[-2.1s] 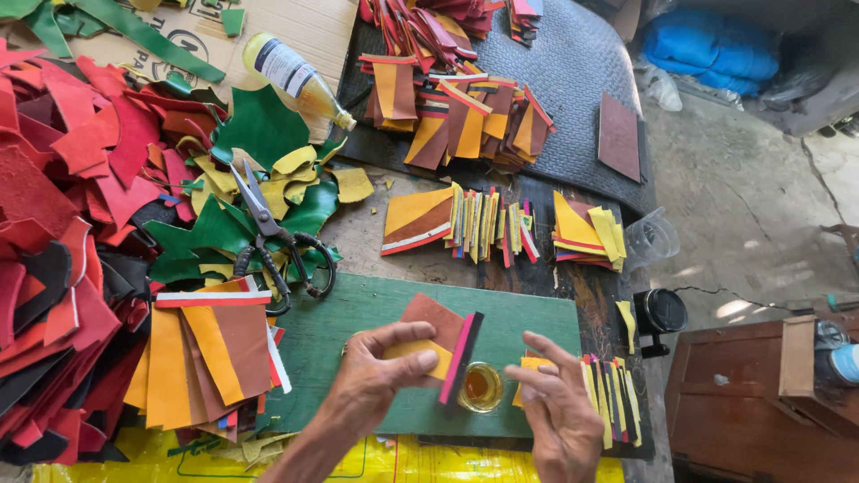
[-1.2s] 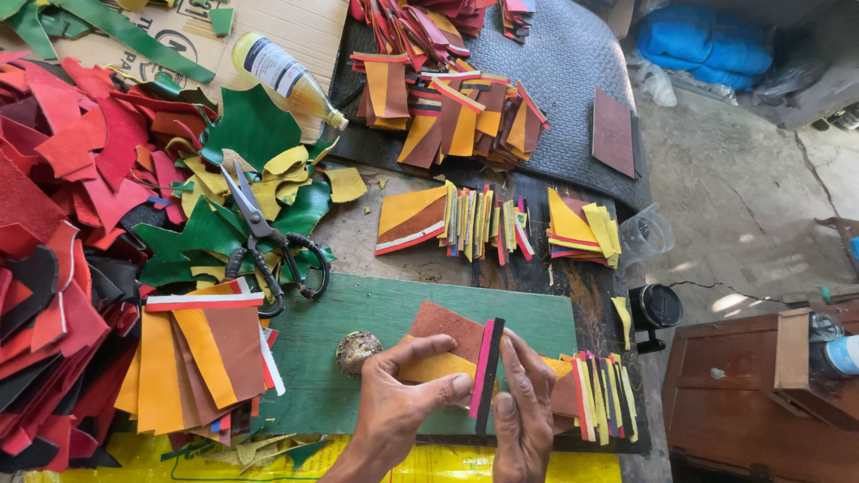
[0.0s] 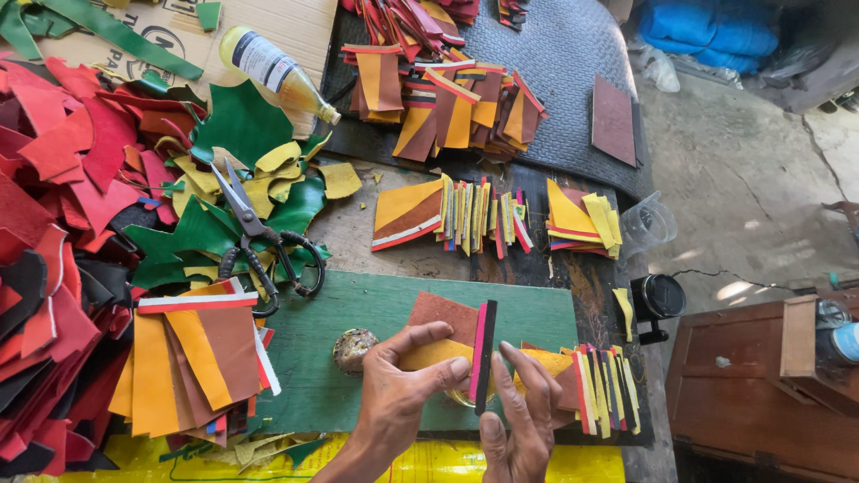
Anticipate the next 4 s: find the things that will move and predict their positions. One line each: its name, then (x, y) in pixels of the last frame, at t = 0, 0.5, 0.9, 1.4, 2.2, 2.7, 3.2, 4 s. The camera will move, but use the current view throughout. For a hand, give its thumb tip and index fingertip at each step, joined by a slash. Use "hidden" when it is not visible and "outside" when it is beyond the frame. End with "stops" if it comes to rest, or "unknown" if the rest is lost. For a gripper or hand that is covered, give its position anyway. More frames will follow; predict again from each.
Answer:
small brown and yellow leather piece with pink and black edge: (447, 343) (440, 339) (439, 340) (444, 342) (453, 346) (444, 338) (454, 348) (529, 262)
left hand: (462, 366)/(451, 332) (451, 360)/(440, 328) (452, 361)/(441, 329) (460, 366)/(448, 332) (470, 370)/(457, 336) (461, 356)/(449, 325) (468, 369)/(457, 334) (537, 269)/(538, 214)
right hand: (490, 412)/(495, 361) (487, 416)/(482, 398) (477, 419)/(473, 399) (490, 399)/(506, 359) (502, 394)/(508, 336) (475, 414)/(488, 371) (507, 408)/(499, 351) (764, 369)/(790, 348)

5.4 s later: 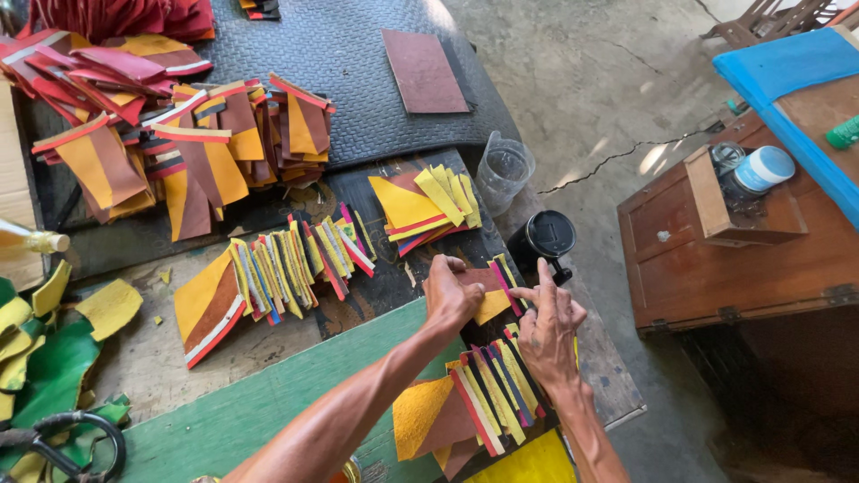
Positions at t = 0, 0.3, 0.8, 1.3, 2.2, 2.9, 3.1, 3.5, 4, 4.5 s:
small brown and yellow leather piece with pink and black edge: (489, 291) (471, 305) stops
yellow leather strip: (439, 196) (439, 196) (439, 196) (439, 196) (439, 212) (438, 235) (393, 292) (261, 418) outside outside
left hand: (478, 285)/(458, 265) (414, 278)/(421, 265) (384, 269)/(398, 260) (390, 266)/(396, 267) (396, 271)/(391, 280) (392, 253)/(377, 241) (349, 278)/(342, 275) (179, 430)/(187, 415) outside outside
right hand: (529, 309)/(542, 258) (511, 303)/(541, 251) (503, 307)/(513, 254) (496, 308)/(503, 257) (450, 239)/(495, 203) (447, 284)/(493, 236) (399, 350)/(447, 288) outside outside outside

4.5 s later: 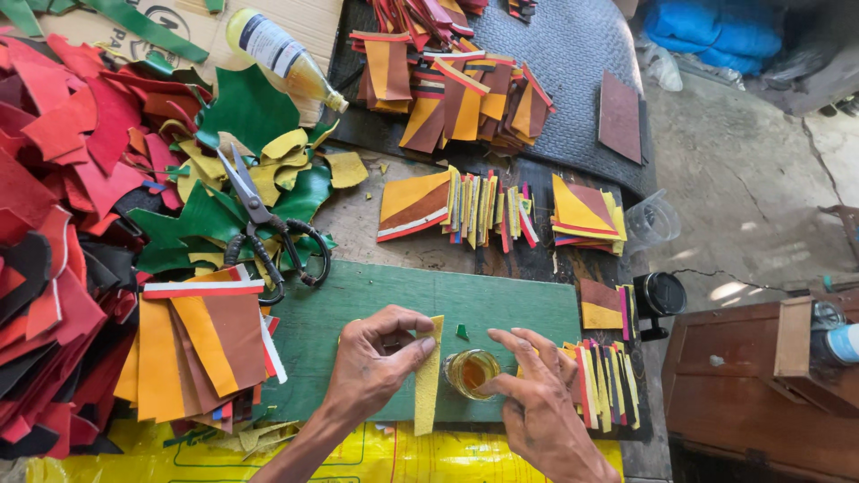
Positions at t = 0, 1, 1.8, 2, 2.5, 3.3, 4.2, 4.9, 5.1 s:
yellow leather strip: (428, 374) (474, 397) (474, 385) (469, 374) (479, 355) (470, 338) (542, 302) (629, 317) (631, 317)
left hand: (431, 343)/(433, 329) (476, 394)/(484, 342) (475, 381)/(482, 332) (470, 371)/(472, 322) (480, 376)/(482, 317) (476, 362)/(467, 300) (557, 277)/(568, 272) (638, 291)/(644, 287) (639, 290)/(647, 287)
right hand: (513, 406)/(482, 389) (498, 388)/(504, 335) (495, 409)/(492, 364) (523, 423)/(501, 391) (499, 416)/(500, 357) (493, 425)/(492, 389) (791, 383)/(799, 348) (690, 340)/(715, 311) (673, 332)/(707, 300)

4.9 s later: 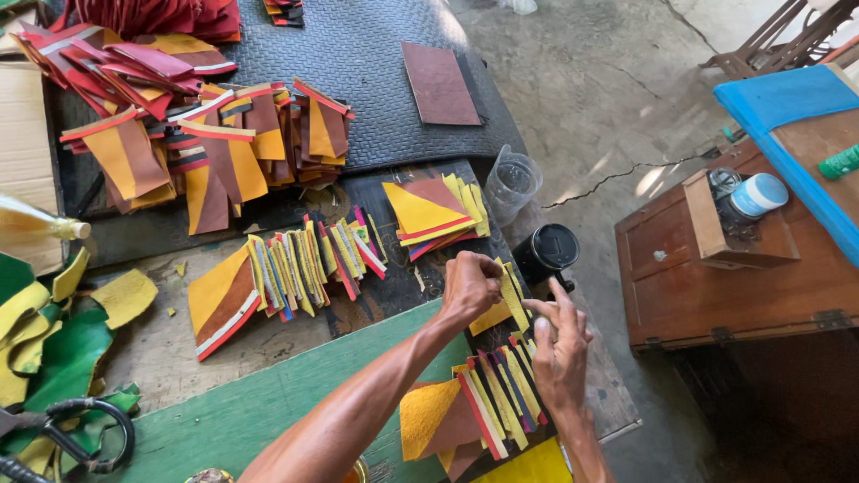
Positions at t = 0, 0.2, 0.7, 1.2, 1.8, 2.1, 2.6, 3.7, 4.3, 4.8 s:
large yellow and brown leather panel with red stripe: (427, 211) (427, 211) (439, 211) (436, 204) (390, 151) (332, 234) (268, 409) outside stops
left hand: (491, 279)/(498, 271) (493, 277)/(502, 269) (439, 230)/(430, 206) (452, 224)/(442, 224) (367, 158)/(372, 137) (262, 209)/(271, 187) (207, 461)/(211, 403) outside outside outside
right hand: (542, 323)/(555, 279) (531, 315)/(548, 266) (522, 313)/(546, 264) (529, 314)/(548, 265) (522, 318)/(536, 268) (513, 318)/(522, 269) outside outside outside outside

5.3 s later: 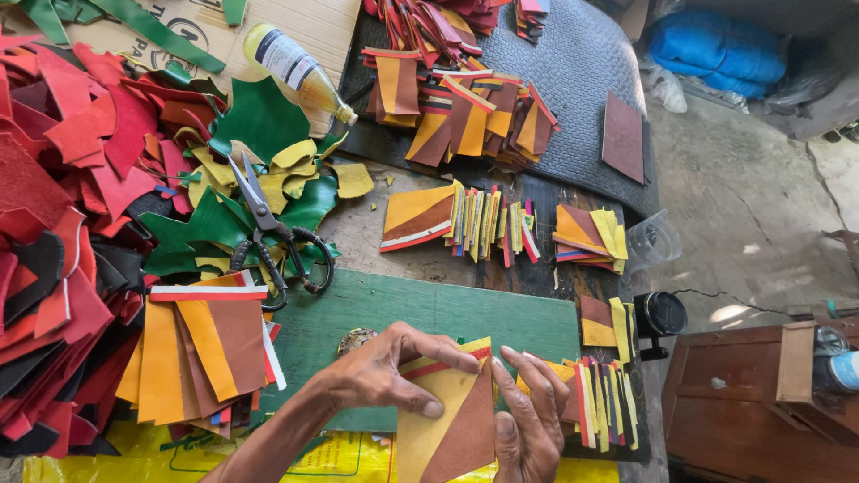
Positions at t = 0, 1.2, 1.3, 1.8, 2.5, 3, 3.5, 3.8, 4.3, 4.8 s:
large yellow and brown leather panel with red stripe: (447, 413) (438, 339) (439, 340) (453, 354) (458, 354) (449, 342) (460, 357) (450, 338) (506, 322) (538, 326)
left hand: (438, 418)/(474, 372) (444, 362)/(443, 315) (444, 363)/(443, 317) (458, 379)/(457, 327) (466, 379)/(463, 327) (459, 363)/(449, 313) (467, 383)/(466, 332) (445, 352)/(451, 315) (430, 312)/(495, 332) (474, 310)/(462, 342)
right hand: (504, 411)/(497, 370) (511, 432)/(485, 406) (509, 430)/(483, 406) (510, 398)/(514, 361) (503, 400)/(510, 355) (505, 403)/(507, 375) (526, 393)/(517, 333) (573, 414)/(550, 375) (544, 337)/(592, 288) (572, 340)/(609, 298)

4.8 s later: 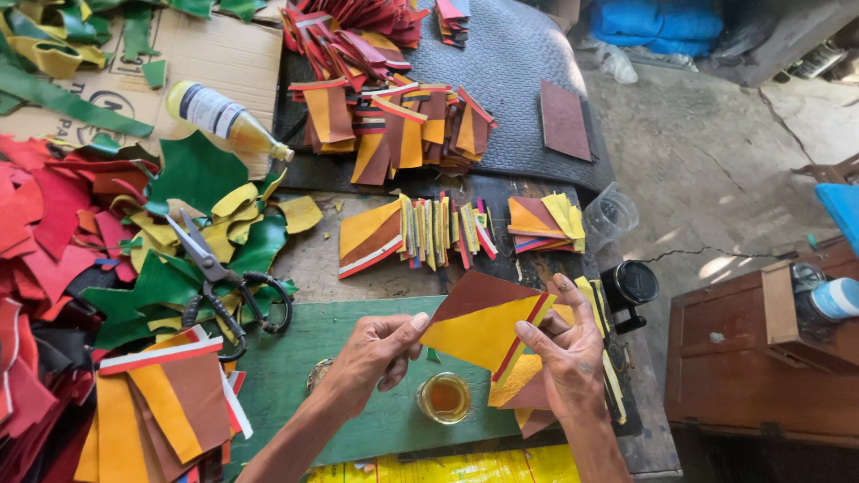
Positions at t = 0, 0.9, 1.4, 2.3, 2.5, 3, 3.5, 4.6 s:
large yellow and brown leather panel with red stripe: (486, 322) (490, 318) (482, 324) (440, 345) (429, 329) (417, 321) (474, 300) (548, 268)
left hand: (417, 320)/(413, 354) (427, 322)/(437, 332) (399, 320)/(424, 338) (410, 367)/(420, 350) (400, 355)/(413, 341) (386, 343)/(399, 328) (442, 322)/(456, 310) (547, 263)/(565, 284)
right hand: (523, 329)/(555, 280) (522, 326)/(556, 277) (509, 325)/(547, 270) (484, 344)/(515, 288) (494, 348)/(520, 299) (484, 368)/(510, 316) (532, 331)/(557, 287) (589, 273)/(596, 243)

